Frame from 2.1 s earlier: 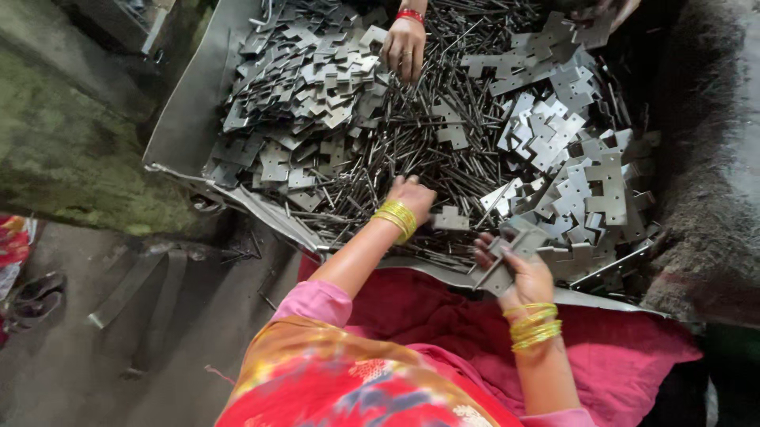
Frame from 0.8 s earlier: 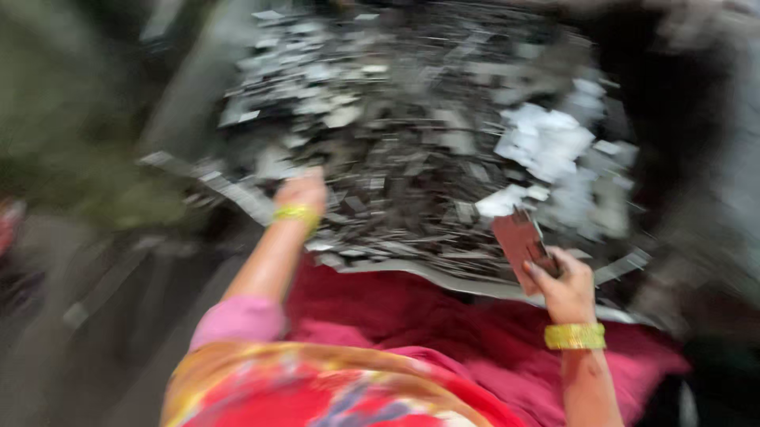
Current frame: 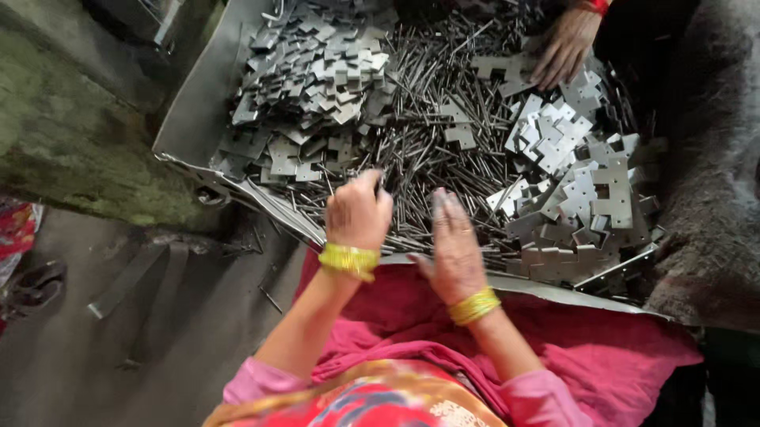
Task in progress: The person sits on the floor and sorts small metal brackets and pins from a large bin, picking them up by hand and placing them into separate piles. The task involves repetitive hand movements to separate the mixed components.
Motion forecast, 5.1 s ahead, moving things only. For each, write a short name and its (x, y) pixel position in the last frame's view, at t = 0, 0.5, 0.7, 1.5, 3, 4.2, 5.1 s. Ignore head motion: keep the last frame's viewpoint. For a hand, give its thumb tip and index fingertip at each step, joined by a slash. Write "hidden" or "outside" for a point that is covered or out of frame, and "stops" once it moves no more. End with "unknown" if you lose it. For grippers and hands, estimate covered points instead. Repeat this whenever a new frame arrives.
notched steel hinge plate: hidden (517, 192) (500, 205) (574, 210) outside hidden hidden
notched steel hinge plate: hidden hidden hidden hidden (449, 209) (436, 220) hidden
left hand: (388, 191)/(383, 175) (434, 214)/(433, 198) (463, 225)/(469, 216) (489, 222)/(476, 220) (437, 212)/(440, 211) (419, 228)/(424, 215) (344, 158)/(341, 154)
right hand: (414, 254)/(443, 194) (511, 177)/(507, 166) (499, 195)/(522, 167) (577, 208)/(569, 206) (481, 205)/(474, 219) (455, 215)/(462, 198) outside

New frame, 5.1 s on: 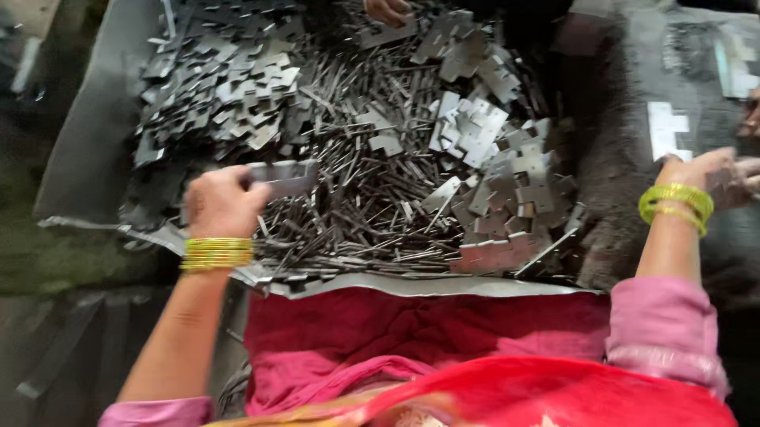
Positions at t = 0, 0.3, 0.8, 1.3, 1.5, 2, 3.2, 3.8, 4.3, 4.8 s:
notched steel hinge plate: (283, 178) (386, 255) (369, 215) (543, 209) (524, 230) (411, 261) (393, 228) (404, 237) (613, 193) hidden
notched steel hinge plate: (442, 195) (442, 195) (442, 195) (442, 195) (434, 195) (403, 258) (379, 233) (391, 245) (621, 193) hidden
left hand: (262, 192)/(259, 188) (376, 243)/(382, 246) (322, 254)/(327, 250) (435, 205)/(424, 199) (422, 207)/(412, 202) (422, 225)/(425, 210) (395, 246)/(372, 221) (382, 261)/(376, 244) (412, 251)/(403, 227) (402, 264)/(404, 247)
right hand: (662, 152)/(713, 148) (419, 264)/(406, 226) (384, 213)/(386, 214) (515, 215)/(525, 203) (531, 210)/(519, 205) (437, 216)/(414, 214) (418, 213)/(378, 208) (408, 222)/(404, 210) (617, 221)/(636, 209) unknown

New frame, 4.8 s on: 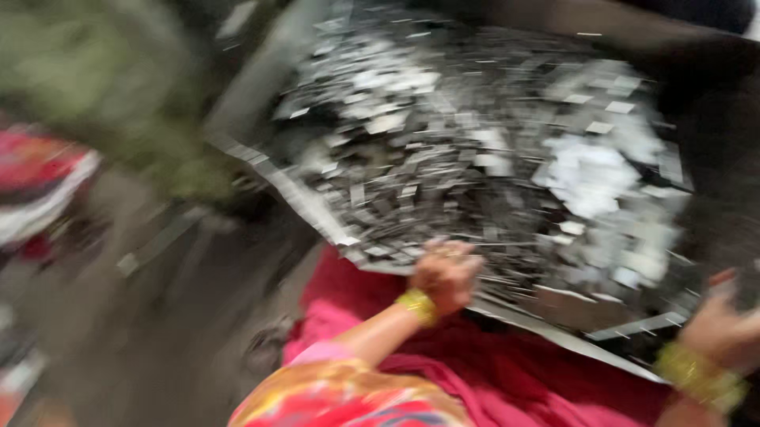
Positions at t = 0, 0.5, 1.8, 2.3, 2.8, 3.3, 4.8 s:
long metal tongs: hidden hidden (383, 166) (337, 60) (411, 150) hidden (403, 154)
left hand: (472, 273)/(480, 258) (314, 211)/(318, 212) (321, 185)/(283, 185) (329, 201)/(296, 193) (318, 191)/(295, 187) (321, 199)/(295, 192) (315, 185)/(293, 181)

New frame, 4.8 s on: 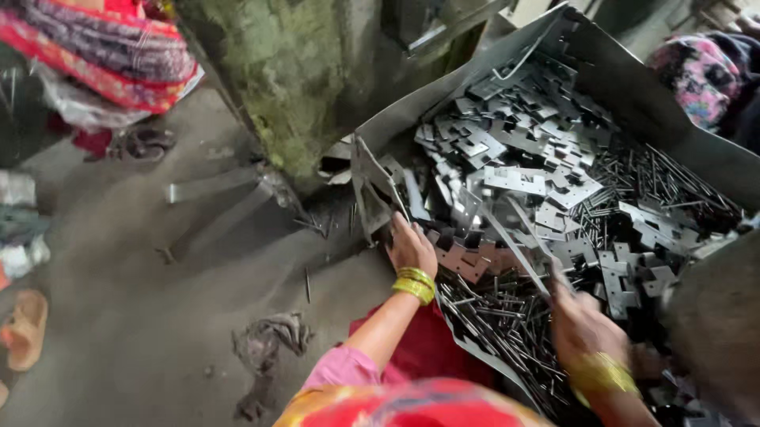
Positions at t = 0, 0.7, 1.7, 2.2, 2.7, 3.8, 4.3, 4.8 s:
long metal tongs: (522, 243) (538, 231) hidden hidden hidden hidden hidden hidden
notched steel hinge plate: hidden hidden hidden (524, 263) (622, 343) outside (581, 397) (575, 412)
left hand: (416, 228)/(395, 214) (410, 230)/(390, 216) (336, 283)/(334, 275) (516, 277)/(507, 272) (510, 328)/(505, 310) (568, 331)/(562, 333) (545, 406)/(540, 379) (557, 349)/(567, 339)
right hand: (563, 314)/(557, 273) (560, 277)/(558, 252) (406, 248)/(414, 217) (557, 416)/(554, 393) (624, 353)/(610, 332) (621, 426)/(617, 410) (580, 396)/(572, 373) outside

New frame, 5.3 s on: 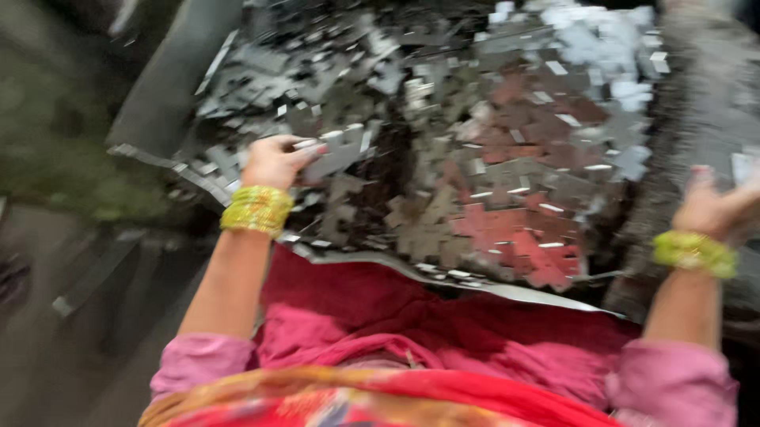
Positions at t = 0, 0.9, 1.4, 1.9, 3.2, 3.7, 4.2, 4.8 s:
notched steel hinge plate: (336, 152) (364, 197) (325, 173) (404, 167) (472, 228) hidden hidden hidden
notched steel hinge plate: hidden hidden hidden hidden hidden hidden (351, 187) (371, 210)
left hand: (318, 148)/(317, 149) (346, 165)/(336, 153) (294, 157)/(267, 131) (411, 173)/(409, 164) (459, 248)/(445, 225) (374, 204)/(359, 176) (331, 180)/(330, 173) (298, 238)/(300, 233)
right hand: (684, 188)/(758, 173) (360, 222)/(357, 196) (408, 187)/(405, 190) (401, 234)/(406, 231) (469, 216)/(477, 200) unknown

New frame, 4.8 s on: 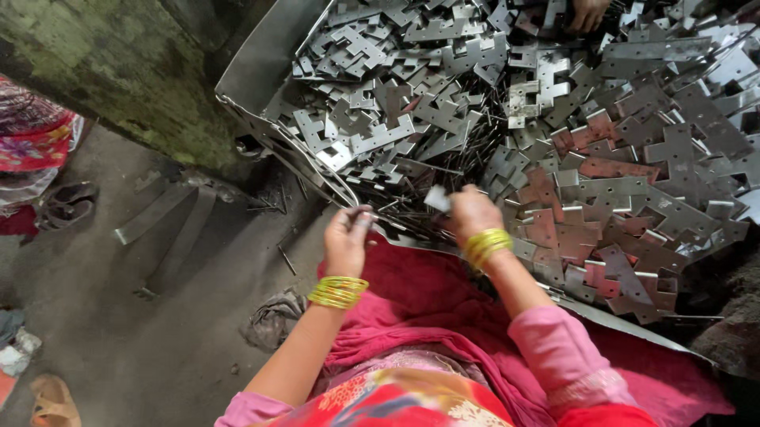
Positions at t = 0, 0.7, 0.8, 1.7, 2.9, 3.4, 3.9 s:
notched steel hinge plate: (439, 198) (664, 240) (582, 242) (538, 223) hidden hidden hidden
notched steel hinge plate: (488, 211) (488, 211) (480, 210) (524, 209) hidden hidden hidden
notched steel hinge plate: hidden hidden hidden hidden hidden (534, 174) (450, 185)
left hand: (366, 215)/(368, 209) (463, 200)/(470, 193) (461, 209)/(462, 194) (518, 204)/(510, 180) (455, 200)/(449, 207) (424, 130)/(430, 131) (381, 156)/(370, 146)
right hand: (454, 225)/(458, 214) (673, 219)/(650, 208) (593, 229)/(577, 213) (535, 215)/(528, 201) (559, 238)/(551, 219) (525, 168)/(526, 153) (467, 201)/(469, 191)

